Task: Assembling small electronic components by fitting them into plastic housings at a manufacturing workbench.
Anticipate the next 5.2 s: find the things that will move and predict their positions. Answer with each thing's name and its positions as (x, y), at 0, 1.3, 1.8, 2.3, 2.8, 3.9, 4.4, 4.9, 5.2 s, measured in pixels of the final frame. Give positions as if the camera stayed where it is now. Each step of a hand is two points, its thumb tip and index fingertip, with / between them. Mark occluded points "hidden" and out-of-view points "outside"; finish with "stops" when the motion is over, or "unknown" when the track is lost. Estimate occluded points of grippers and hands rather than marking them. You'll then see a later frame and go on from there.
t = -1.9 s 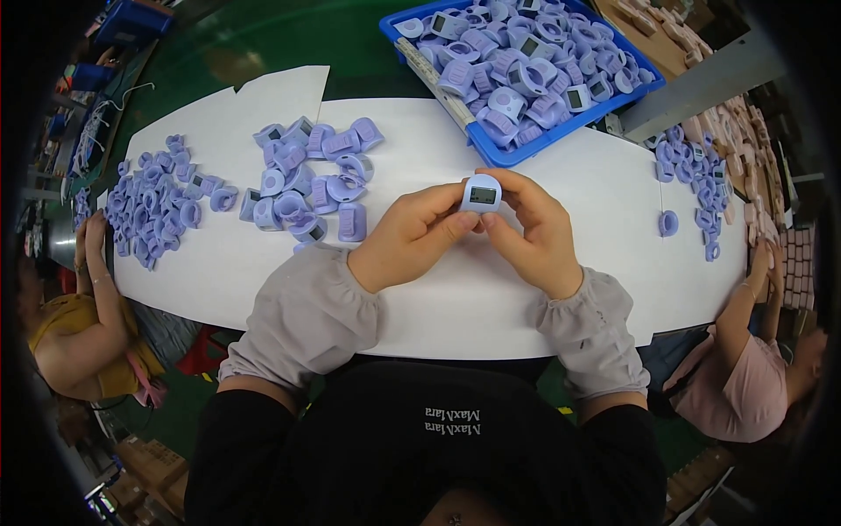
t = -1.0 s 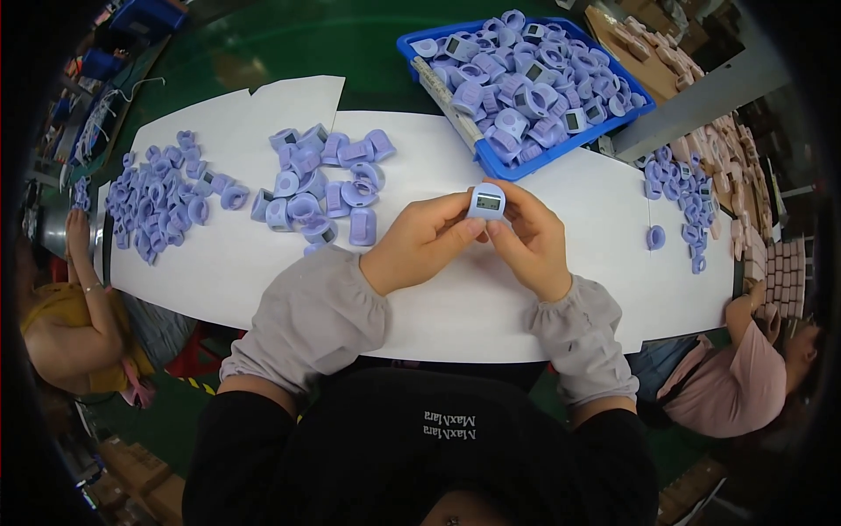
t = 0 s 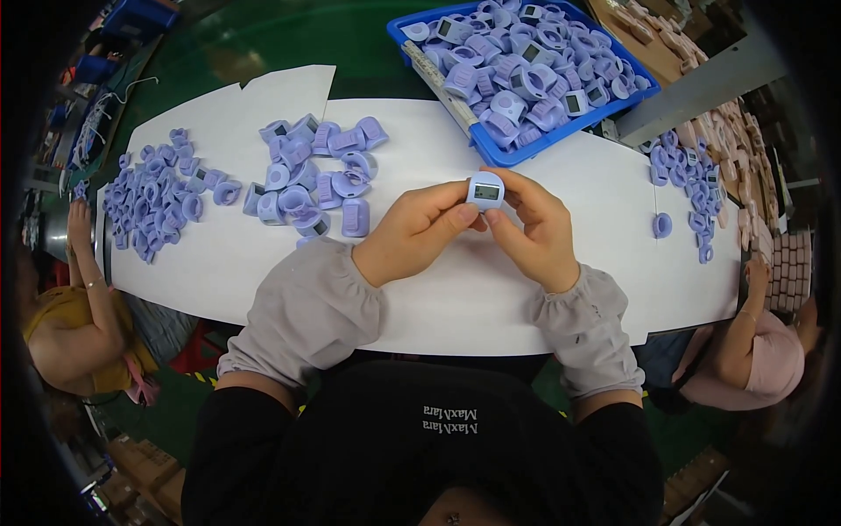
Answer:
lavender ring-shaped digital counter: (486, 192) (683, 194) hidden hidden hidden hidden hidden hidden hidden
lavender ring-shaped digital counter: (350, 183) (359, 169) (492, 194) (474, 190) (481, 197) (490, 195) stops
left hand: (473, 211)/(492, 195) (361, 191)/(356, 172) (473, 201)/(494, 191) (463, 195)/(463, 164) (475, 210)/(492, 197) (479, 217)/(496, 197) stops
right hand: (490, 215)/(487, 170) (672, 181)/(697, 177) (482, 218)/(483, 164) (486, 224)/(492, 201) (486, 224)/(488, 172) (492, 223)/(491, 170) (495, 223)/(493, 179) (490, 225)/(491, 178) (487, 223)/(492, 175)

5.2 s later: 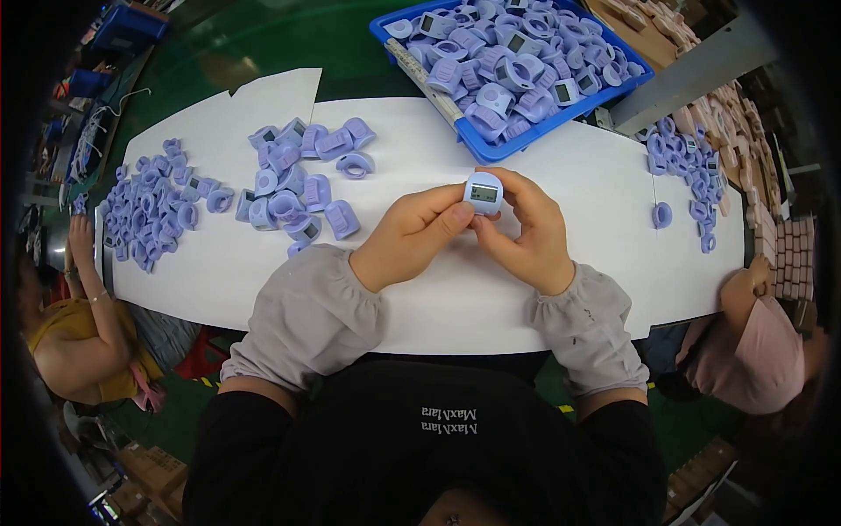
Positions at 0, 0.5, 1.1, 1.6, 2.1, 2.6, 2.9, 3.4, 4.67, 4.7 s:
lavender ring-shaped digital counter: (484, 193) (619, 171) hidden hidden hidden hidden hidden hidden hidden hidden
lavender ring-shaped digital counter: (355, 164) (358, 165) (482, 188) (474, 175) (484, 204) (480, 186) (478, 190) (480, 189) stops
left hand: (466, 208)/(492, 195) (380, 180)/(369, 179) (453, 179)/(452, 204) (454, 188)/(465, 197) (472, 224)/(486, 208) (466, 203)/(470, 174) (463, 207)/(483, 188) (467, 213)/(486, 184) (471, 213)/(492, 188) (471, 213)/(492, 188)
right hand: (480, 220)/(482, 171) (607, 185)/(623, 162) (487, 208)/(477, 175) (488, 211)/(466, 175) (502, 207)/(479, 163) (480, 224)/(487, 193) (478, 217)/(484, 164) (482, 216)/(481, 160) (485, 217)/(483, 170) (485, 217)/(483, 170)

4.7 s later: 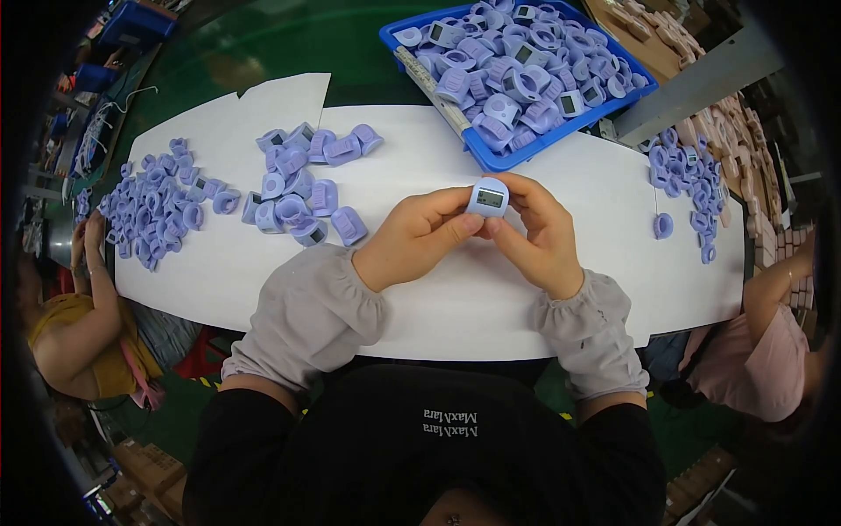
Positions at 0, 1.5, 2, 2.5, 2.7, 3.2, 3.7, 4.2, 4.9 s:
lavender ring-shaped digital counter: (367, 139) (390, 134) (496, 198) (489, 194) (482, 184) (482, 184) (486, 190) stops
left hand: (475, 222)/(495, 197) (390, 153)/(393, 132) (477, 197)/(481, 208) (478, 217)/(494, 197) stops
right hand: (488, 225)/(487, 179) (483, 207)/(477, 174) (493, 219)/(476, 169) (499, 209)/(485, 157) (497, 205)/(491, 148) (489, 213)/(482, 160) (489, 215)/(483, 169) stops

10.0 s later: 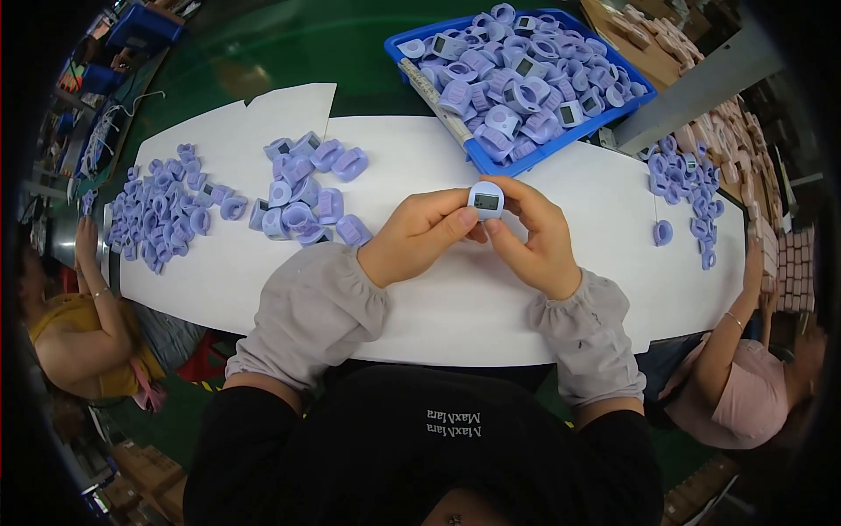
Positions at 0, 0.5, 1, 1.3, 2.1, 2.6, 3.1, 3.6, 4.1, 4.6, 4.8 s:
lavender ring-shaped digital counter: (486, 201) (486, 201) (488, 202) (487, 201) (533, 175) hidden hidden hidden hidden hidden hidden
lavender ring-shaped digital counter: (350, 164) (350, 164) (350, 164) (350, 164) (350, 164) (427, 169) (471, 199) (483, 193) stops
left hand: (473, 214)/(494, 210) (471, 213)/(493, 211) (472, 214)/(495, 208) (472, 212)/(495, 206) (452, 195)/(448, 182) (417, 174)/(417, 156) (450, 195)/(460, 179) (469, 207)/(483, 189) (469, 212)/(489, 194) stops
right hand: (491, 223)/(487, 180) (490, 223)/(485, 180) (493, 223)/(487, 180) (491, 223)/(487, 179) (541, 196)/(541, 162) (590, 173)/(605, 140) (466, 229)/(470, 180) (488, 215)/(491, 167) stops

